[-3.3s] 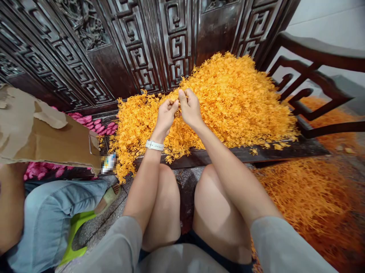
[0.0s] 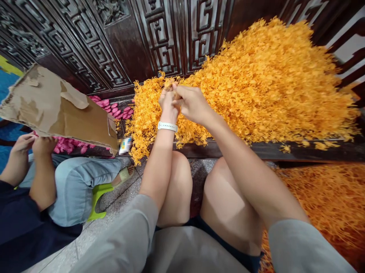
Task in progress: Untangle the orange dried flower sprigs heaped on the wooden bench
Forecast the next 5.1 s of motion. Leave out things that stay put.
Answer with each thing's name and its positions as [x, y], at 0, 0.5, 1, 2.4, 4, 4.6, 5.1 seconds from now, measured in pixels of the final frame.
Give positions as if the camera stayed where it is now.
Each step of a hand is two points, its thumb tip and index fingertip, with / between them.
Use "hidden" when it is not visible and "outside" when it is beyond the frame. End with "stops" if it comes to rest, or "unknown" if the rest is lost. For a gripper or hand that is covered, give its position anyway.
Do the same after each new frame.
orange branching flower sprig: [171, 89] [182, 93] [160, 85] [172, 79] [214, 69] [205, 76] [205, 71]
left hand: [171, 83]/[177, 85] [179, 82]/[177, 77] [165, 88]/[164, 84] [171, 76]/[172, 74] [165, 104]/[166, 100] [132, 146]/[132, 142] [125, 140]/[126, 142]
right hand: [170, 100]/[177, 104] [193, 81]/[201, 76] [198, 48]/[182, 80] [183, 103]/[187, 100] [198, 73]/[199, 73] [190, 81]/[191, 78] [192, 82]/[194, 80]

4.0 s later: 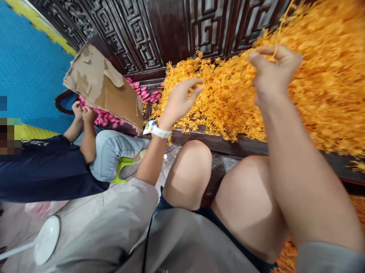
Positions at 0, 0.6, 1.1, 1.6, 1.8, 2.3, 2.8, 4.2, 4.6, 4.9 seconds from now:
orange branching flower sprig: [278, 44] [261, 54] [264, 47] [265, 60] [251, 58] [245, 44] [251, 38] [226, 58] [233, 60] [238, 59]
small orange blossom: hidden hidden [152, 123] outside hidden hidden hidden hidden hidden hidden
left hand: [201, 89]/[202, 84] [157, 130]/[157, 127] [152, 123]/[152, 125] [256, 14]/[257, 7] [249, 50]/[249, 62] [233, 58]/[233, 61] [235, 43]/[245, 45] [215, 53]/[220, 55] [228, 49]/[234, 54] [233, 50]/[236, 58]
right hand: [251, 50]/[252, 51] [237, 61]/[239, 58] [240, 62]/[243, 60] [248, 62]/[252, 64] [254, 54]/[256, 56] [255, 46]/[256, 53] [264, 38]/[261, 50] [330, 11]/[290, 49] [314, 31]/[320, 24] [279, 39]/[268, 52]

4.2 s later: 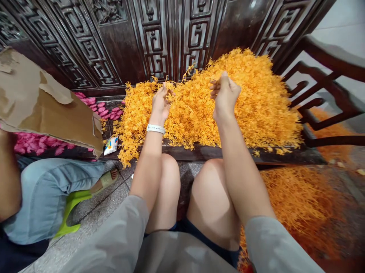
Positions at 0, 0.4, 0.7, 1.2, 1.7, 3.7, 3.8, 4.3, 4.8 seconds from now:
orange branching flower sprig: [174, 84] [179, 86] [182, 86] [182, 88] [184, 88] [179, 80] [180, 79] [158, 95] [172, 79]
left hand: [166, 80]/[169, 81] [174, 78]/[179, 82] [178, 79]/[181, 85] [176, 85]/[177, 88] [180, 82]/[181, 89] [171, 83]/[173, 76] [174, 82]/[176, 77] [160, 95]/[155, 94] [153, 81]/[163, 78]
right hand: [221, 68]/[210, 84] [218, 76]/[220, 72] [202, 78]/[199, 85] [176, 101]/[180, 97] unknown

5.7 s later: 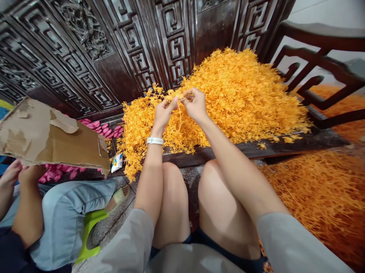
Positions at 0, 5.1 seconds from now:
orange branching flower sprig: [179, 103] [167, 105]
left hand: [178, 97]/[177, 102] [165, 108]/[163, 119]
right hand: [179, 96]/[182, 96] [176, 87]/[186, 102]

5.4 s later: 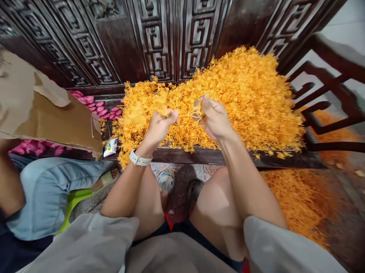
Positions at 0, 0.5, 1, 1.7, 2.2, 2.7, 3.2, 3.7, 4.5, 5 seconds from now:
orange branching flower sprig: [189, 114] [188, 109] [196, 118] [201, 122] [183, 117] [192, 109] [201, 116] [197, 106] [190, 127] [170, 128]
left hand: [180, 107]/[176, 121] [195, 106]/[190, 114] [202, 108]/[198, 120] [204, 111]/[200, 121] [187, 94]/[187, 107] [202, 111]/[196, 119] [195, 124]/[191, 128] [202, 115]/[200, 108] [186, 102]/[184, 105] [175, 104]/[167, 107]
right hand: [207, 91]/[202, 110] [195, 95]/[190, 110] [199, 95]/[198, 114] [216, 92]/[212, 111] [217, 94]/[213, 112] [206, 101]/[205, 105] [195, 109]/[195, 102] [197, 108]/[197, 100] [189, 101]/[198, 106] [178, 105]/[186, 104]

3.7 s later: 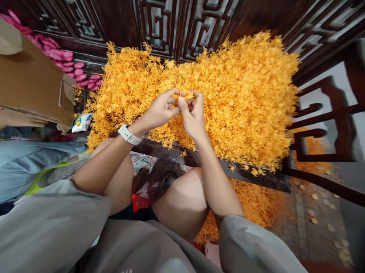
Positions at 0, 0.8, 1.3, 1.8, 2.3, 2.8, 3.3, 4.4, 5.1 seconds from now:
orange branching flower sprig: [182, 97] [165, 122] [139, 118] [133, 123] [128, 112] [143, 110] [151, 105] hidden [152, 139]
left hand: [186, 110]/[186, 101] [167, 89]/[163, 93] [152, 89]/[138, 90] [154, 80]/[145, 92] [130, 58]/[128, 78] [163, 90]/[151, 110] [169, 91]/[162, 93] unknown
right hand: [180, 100]/[186, 89] [169, 89]/[180, 98] [151, 90]/[165, 92] [164, 96]/[170, 99] [177, 82]/[187, 76] [159, 72]/[165, 73] [164, 73]/[166, 88] [186, 78]/[190, 82] [169, 133]/[175, 125]

